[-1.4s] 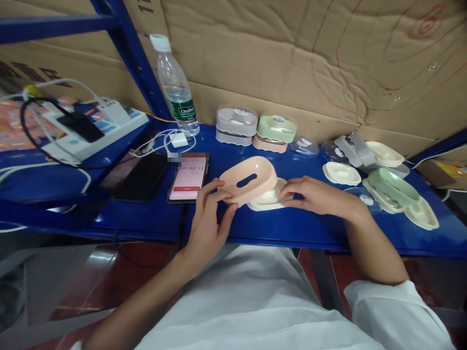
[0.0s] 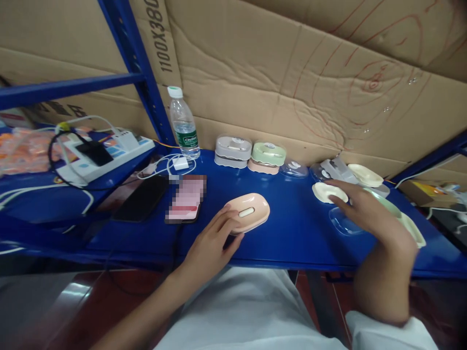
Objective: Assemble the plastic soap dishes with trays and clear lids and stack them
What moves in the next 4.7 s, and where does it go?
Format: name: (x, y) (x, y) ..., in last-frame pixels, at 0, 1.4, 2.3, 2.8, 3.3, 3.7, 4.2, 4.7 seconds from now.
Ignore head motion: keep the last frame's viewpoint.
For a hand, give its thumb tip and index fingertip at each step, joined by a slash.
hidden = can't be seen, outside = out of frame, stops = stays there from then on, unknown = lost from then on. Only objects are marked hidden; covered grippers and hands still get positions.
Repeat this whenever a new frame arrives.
pink soap dish: (247, 212) (246, 213) (236, 136) stops
clear plastic lid: (344, 221) (245, 210) (236, 131) stops
cream drip tray: (328, 193) (328, 193) (328, 193) (328, 193) (322, 191) (305, 192) (258, 209) (255, 212)
clear plastic lid: (320, 172) (320, 172) (320, 172) (320, 172) (320, 172) (320, 172) (320, 172) (317, 192)
left hand: (240, 232)/(245, 226) (237, 229)/(233, 202) (235, 229)/(238, 213) (235, 229)/(238, 214) (237, 230)/(240, 219) (238, 232)/(241, 222) (242, 238)/(249, 216) (243, 240)/(249, 224)
right hand: (330, 193)/(322, 181) (257, 232)/(247, 202) (238, 143)/(240, 122) (250, 149)/(249, 125) (321, 177)/(323, 173) (309, 184)/(306, 180) (296, 183)/(296, 175) (315, 177)/(323, 173)

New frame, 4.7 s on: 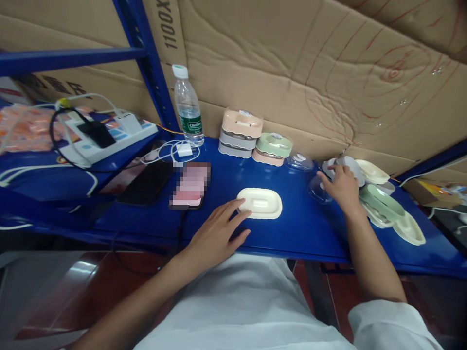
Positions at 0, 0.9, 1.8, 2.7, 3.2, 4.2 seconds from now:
cream drip tray: (260, 203) (255, 216) (255, 206) (254, 206) (258, 208) hidden
gray soap dish: (352, 169) (257, 197) (257, 204) (256, 206) (259, 209) (285, 155)
clear plastic lid: (321, 188) (320, 190) (320, 190) (284, 191) (271, 195) (289, 149)
left hand: (246, 229)/(252, 214) (241, 221)/(245, 196) (242, 222)/(247, 216) (242, 221)/(240, 215) (244, 225)/(239, 196) (241, 221)/(242, 196)
right hand: (320, 172)/(328, 168) (269, 214)/(253, 203) (261, 225)/(252, 215) (286, 205)/(283, 183) (277, 217)/(271, 194) (288, 173)/(294, 143)

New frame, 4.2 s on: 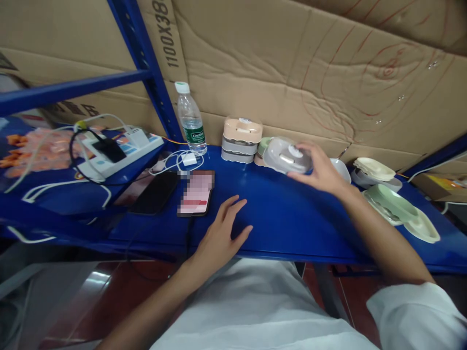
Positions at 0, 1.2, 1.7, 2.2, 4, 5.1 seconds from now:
gray soap dish: (285, 158) (281, 139) stops
clear plastic lid: (288, 153) (281, 133) stops
gray soap dish: (341, 169) (324, 185) (260, 203) (261, 204) (254, 200) (269, 204)
cream drip tray: (382, 211) (382, 211) (382, 211) (382, 211) (351, 205) (274, 221)
left hand: (247, 225)/(246, 201) (248, 228)/(251, 218) (252, 234)/(257, 214) (251, 232)/(258, 215) (244, 223)/(252, 211) (259, 226)/(268, 214)
right hand: (289, 175)/(293, 146) (324, 195)/(322, 184) (297, 182)/(290, 175) (360, 183)/(371, 174) (352, 217)/(349, 210) (285, 221)/(275, 204)

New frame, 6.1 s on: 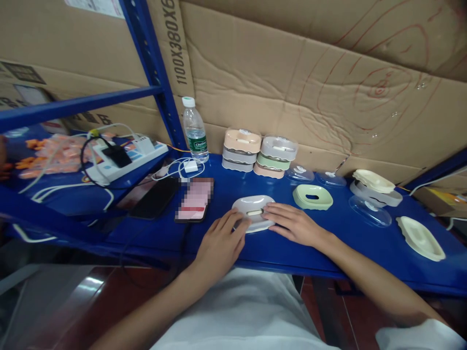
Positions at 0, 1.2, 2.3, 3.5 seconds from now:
clear plastic lid: (301, 173) (302, 174) (309, 167) (249, 208)
left hand: (240, 232)/(250, 223) (242, 231)/(247, 224) (242, 231)/(247, 225) (238, 227)/(234, 199)
right hand: (271, 229)/(261, 218) (301, 180)/(300, 168) (310, 169)/(307, 165) (261, 228)/(251, 210)

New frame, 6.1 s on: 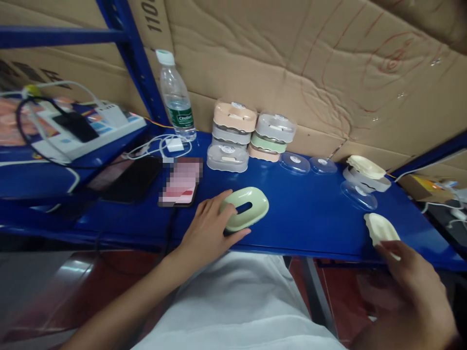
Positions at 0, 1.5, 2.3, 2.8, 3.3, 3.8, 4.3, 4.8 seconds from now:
green soap dish: (244, 208) (251, 200) (252, 199) (252, 199) (250, 200) (251, 202) (267, 175) (266, 167)
cream drip tray: (382, 232) (249, 214) (251, 198) (252, 199) (249, 200) hidden hidden hidden
clear plastic lid: (295, 162) (295, 162) (295, 162) (293, 162) (262, 189) (252, 196) (268, 170) (267, 161)
cream drip tray: (366, 166) (366, 166) (366, 166) (366, 166) (366, 166) (366, 166) (366, 166) (354, 160)
left hand: (244, 227)/(233, 217) (238, 221)/(245, 205) (238, 220)/(244, 207) (236, 219)/(243, 210) (234, 216)/(235, 199) (234, 218)/(233, 189) (233, 216)/(237, 194) (233, 216)/(238, 196)
right hand: (372, 238)/(372, 241) (265, 222)/(255, 192) (265, 218)/(253, 194) (283, 181)/(287, 164) (272, 210)/(264, 186) (266, 216)/(250, 195) (274, 189)/(268, 170) (339, 156)/(344, 149)

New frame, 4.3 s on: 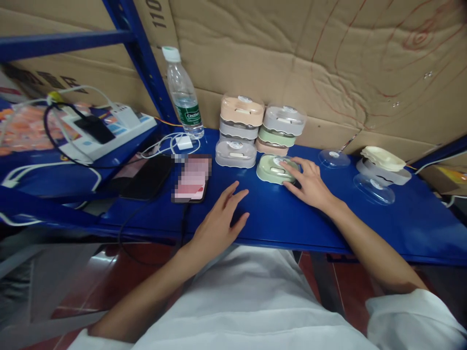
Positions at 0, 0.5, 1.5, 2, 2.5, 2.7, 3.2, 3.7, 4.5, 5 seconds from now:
cream drip tray: (384, 158) (373, 152) (284, 186) (270, 206) (271, 206) (271, 205) (270, 207) (266, 208) stops
clear plastic lid: (374, 189) (374, 189) (374, 189) (374, 189) (377, 189) (356, 178) (319, 185) (267, 204) (262, 202) (265, 201)
left hand: (244, 212)/(247, 190) (244, 212)/(248, 193) (253, 227)/(260, 203) (254, 228)/(259, 214) (253, 228)/(260, 215) (254, 229)/(260, 215) (253, 226)/(257, 218) (249, 221)/(254, 198) stops
right hand: (285, 185)/(278, 165) (355, 148)/(360, 141) (302, 202)/(297, 197) (380, 163)/(401, 153) (357, 177)/(363, 174) (341, 188)/(339, 171) (326, 202)/(318, 180) (287, 225)/(272, 199) (279, 222)/(264, 200) (278, 223)/(270, 197)

